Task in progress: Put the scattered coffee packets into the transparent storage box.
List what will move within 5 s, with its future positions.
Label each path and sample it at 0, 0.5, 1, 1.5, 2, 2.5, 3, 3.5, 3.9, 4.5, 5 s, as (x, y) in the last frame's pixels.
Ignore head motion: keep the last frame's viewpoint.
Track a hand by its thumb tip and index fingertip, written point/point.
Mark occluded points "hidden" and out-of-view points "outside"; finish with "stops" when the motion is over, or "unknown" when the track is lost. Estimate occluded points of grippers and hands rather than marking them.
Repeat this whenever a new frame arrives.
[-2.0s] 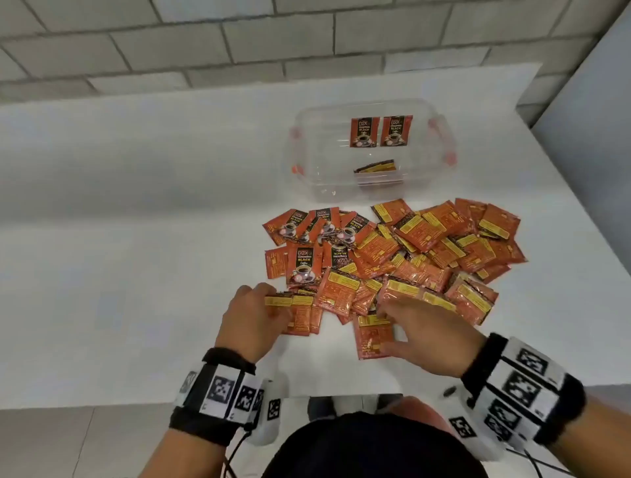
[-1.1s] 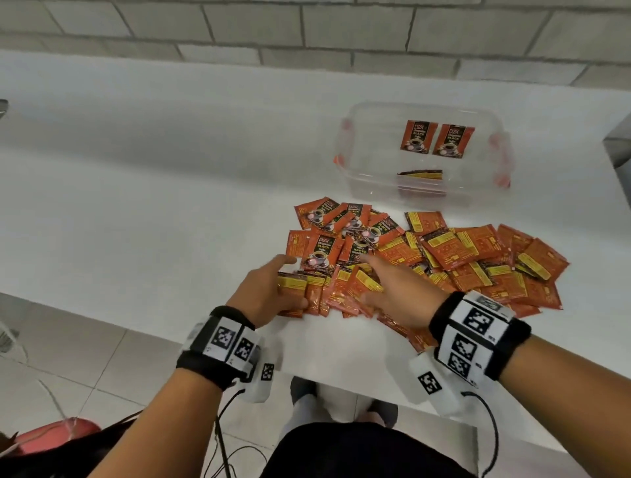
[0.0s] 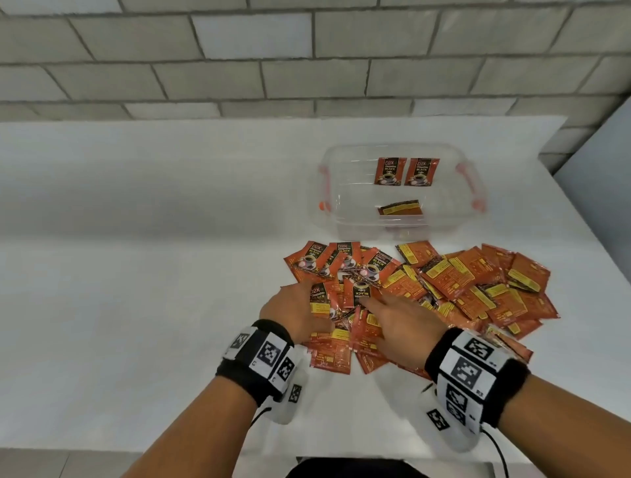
bunch of orange coffee packets: (319, 313) (326, 300) (346, 198) (364, 196) (358, 202) stops
bunch of orange coffee packets: (368, 329) (370, 332) (429, 197) (404, 197) (400, 207) stops
bunch of orange coffee packets: hidden hidden hidden hidden (334, 304) (326, 307) (321, 308) (284, 305) (311, 295) (370, 294) (366, 291)
bunch of orange coffee packets: hidden hidden hidden hidden hidden (444, 267) (445, 275) (482, 270) (474, 266) (475, 263) (435, 276)
left hand: (336, 324)/(321, 284) (340, 314)/(323, 282) (360, 193)/(341, 175) (377, 188)/(351, 175) (335, 219)/(326, 222) (315, 297)/(296, 275) (311, 297)/(292, 290) (273, 296)/(272, 288) (301, 276)/(305, 280) (381, 289)/(342, 266) (375, 293)/(344, 267)
right hand: (376, 339)/(357, 293) (383, 340)/(361, 299) (431, 192)/(423, 186) (414, 192)/(412, 198) (455, 208)/(457, 192) (436, 283)/(451, 254) (444, 283)/(459, 262) (472, 278)/(491, 254) (458, 276)/(484, 248) (471, 266)/(487, 247) (431, 282)/(446, 271)

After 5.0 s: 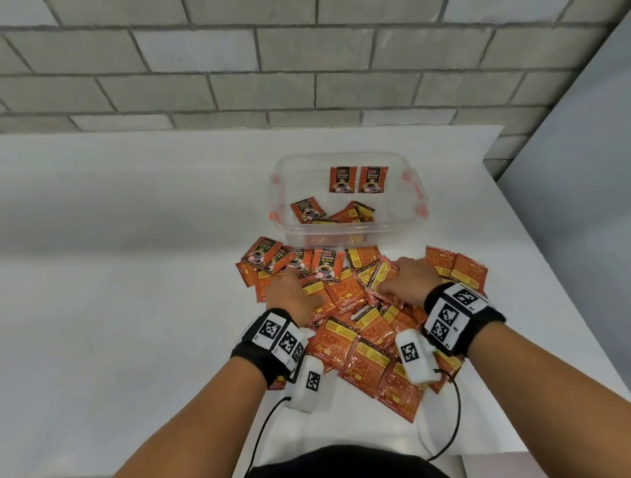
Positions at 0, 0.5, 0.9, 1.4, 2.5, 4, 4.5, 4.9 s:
bunch of orange coffee packets: (317, 297) (292, 272) (316, 206) (311, 218) stops
bunch of orange coffee packets: (384, 279) (387, 251) (357, 200) (347, 216) stops
bunch of orange coffee packets: hidden hidden hidden hidden hidden (342, 324) (341, 320) (305, 308)
bunch of orange coffee packets: hidden hidden hidden hidden (367, 281) (381, 303) (365, 369) (365, 356)
left hand: (324, 298)/(296, 274) (302, 262)/(288, 247) (306, 192)/(305, 180) (308, 197)/(301, 180) (328, 282)/(315, 280) (344, 345)/(344, 299) (344, 339)/(336, 302) (319, 331)/(313, 294)
right hand: (377, 286)/(392, 275) (386, 252)/(385, 245) (361, 197)/(363, 186) (363, 199)/(368, 197) (363, 287)/(364, 273) (377, 314)/(365, 280) (368, 381)/(336, 350) (365, 367)/(355, 346)

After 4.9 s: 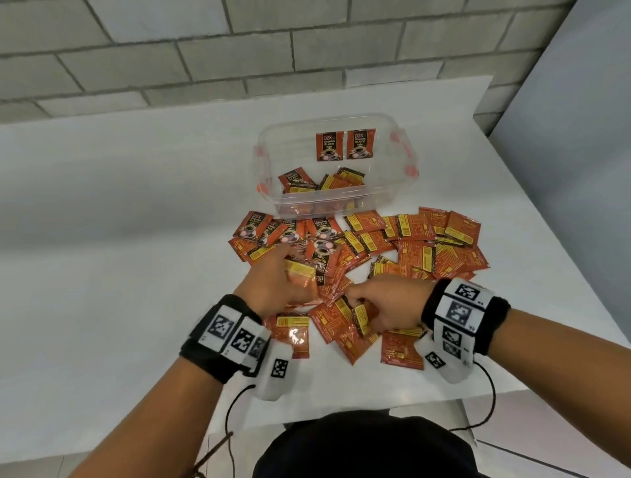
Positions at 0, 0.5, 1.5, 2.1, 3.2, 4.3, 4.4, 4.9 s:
bunch of orange coffee packets: (301, 277) (294, 325) (269, 245) (311, 170) (291, 173) stops
bunch of orange coffee packets: (363, 318) (392, 337) (373, 259) (339, 157) (321, 169) stops
bunch of orange and black coffee packets: hidden hidden hidden hidden (275, 235) (298, 238) stops
bunch of orange and black coffee packets: hidden hidden hidden hidden (322, 252) (325, 240) (327, 240) (320, 273)
left hand: (315, 298)/(307, 262) (301, 348)/(299, 306) (294, 255)/(277, 234) (324, 165)/(303, 154) (276, 250)/(267, 250) (302, 257)/(287, 226) (303, 257)/(287, 230) (306, 257)/(293, 223)
right hand: (364, 328)/(352, 309) (402, 346)/(370, 317) (373, 262)/(366, 250) (334, 155)/(340, 154) (320, 272)/(319, 242) (321, 252)/(336, 227) (325, 253)/(336, 226) (318, 286)/(309, 257)

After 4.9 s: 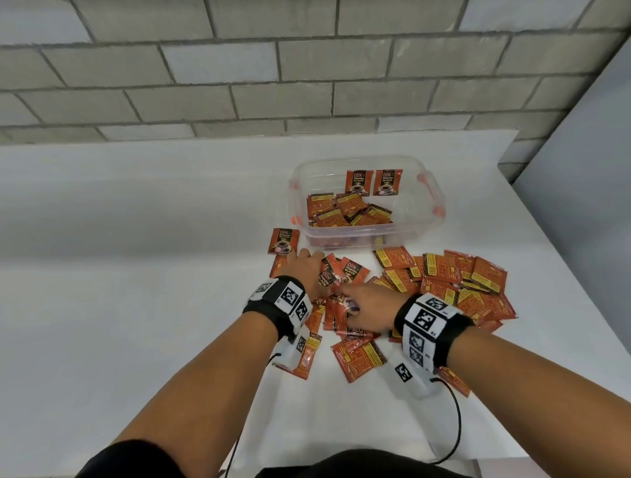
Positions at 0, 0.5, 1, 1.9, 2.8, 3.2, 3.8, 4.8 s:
bunch of orange and black coffee packets: (328, 272) (294, 267) (294, 266) (259, 234) (321, 206) stops
bunch of orange and black coffee packets: (345, 309) (347, 316) (344, 319) (377, 226) (360, 216) stops
bunch of orange and black coffee packets: (284, 241) (284, 241) (284, 241) (284, 241) (284, 241) (288, 237) (266, 263) (282, 293)
bunch of orange and black coffee packets: (352, 272) (352, 272) (352, 272) (352, 272) (352, 272) (343, 274) (340, 277) (358, 312)
left hand: (331, 290)/(320, 255) (303, 273)/(286, 253) (302, 278)/(271, 254) (255, 231)/(250, 230) (275, 181)/(279, 177) (282, 240)/(277, 229) (262, 268)/(253, 251) (285, 300)/(276, 279)
right hand: (344, 322)/(335, 291) (349, 332)/(340, 298) (349, 333)/(335, 306) (379, 229)/(375, 209) (371, 186)/(378, 181) (344, 271)/(354, 256) (337, 286)/(349, 261) (353, 324)/(349, 292)

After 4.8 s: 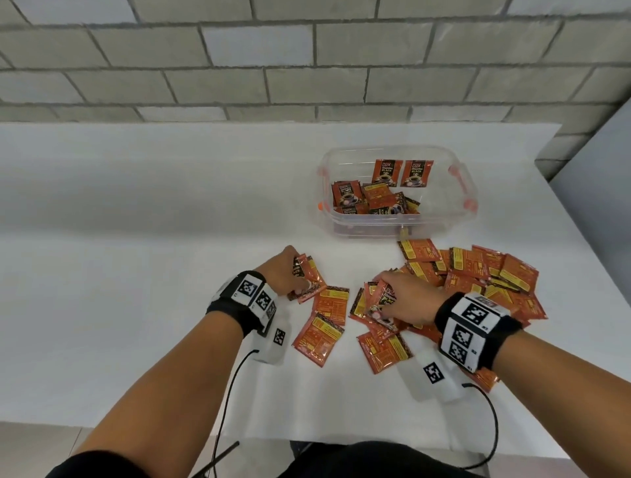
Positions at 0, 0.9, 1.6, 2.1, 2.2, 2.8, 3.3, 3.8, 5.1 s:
bunch of orange and black coffee packets: (307, 276) (329, 278) (330, 336) (323, 253) (323, 224) (364, 193) (353, 202) stops
bunch of orange and black coffee packets: (381, 301) (372, 293) (377, 351) (392, 311) (403, 272) (388, 189) (381, 192) stops
bunch of orange coffee packets: hidden hidden hidden hidden hidden hidden hidden (413, 282) (422, 337)
left hand: (308, 284)/(300, 263) (337, 289)/(328, 268) (337, 349)/(337, 314) (322, 254)/(321, 243) (320, 221)/(324, 214) (364, 208)/(358, 186) (370, 238)/(365, 232) (381, 315)/(367, 278) (369, 305)/(367, 265)
right hand: (375, 312)/(372, 281) (366, 307)/(362, 283) (385, 368)/(361, 329) (389, 323)/(379, 302) (395, 272)/(390, 261) (380, 186)/(389, 186) (410, 211)/(408, 209) (413, 284)/(402, 266) (423, 370)/(405, 328)

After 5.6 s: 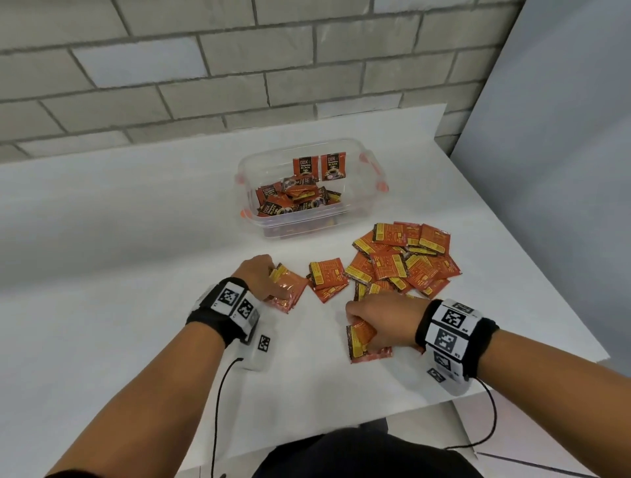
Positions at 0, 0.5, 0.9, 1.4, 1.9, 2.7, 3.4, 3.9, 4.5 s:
bunch of orange coffee packets: (286, 288) (325, 279) (326, 271) (265, 178) (278, 182) (285, 201) stops
bunch of orange coffee packets: (363, 332) (394, 261) (385, 257) (344, 184) (309, 194) (325, 207) stops
orange coffee packet with yellow stripe: (361, 269) (361, 269) (361, 269) (361, 269) (361, 269) (361, 269) (323, 281) (339, 272) (319, 272)
bunch of orange coffee packets: hidden hidden hidden hidden hidden (430, 238) (432, 254) (413, 275) (422, 269)
left hand: (289, 292)/(274, 272) (326, 290)/(319, 255) (326, 278)/(313, 259) (263, 175)/(268, 175) (272, 179)/(264, 173) (293, 216)/(295, 220) (323, 284)/(312, 258) (349, 267)/(334, 253) (324, 267)/(312, 251)
right hand: (367, 349)/(351, 321) (390, 278)/(389, 238) (385, 274)/(378, 240) (334, 193)/(338, 176) (300, 205)/(312, 178) (387, 193)/(388, 191) (419, 257)/(433, 240) (407, 280)/(411, 257) (411, 274)/(409, 248)

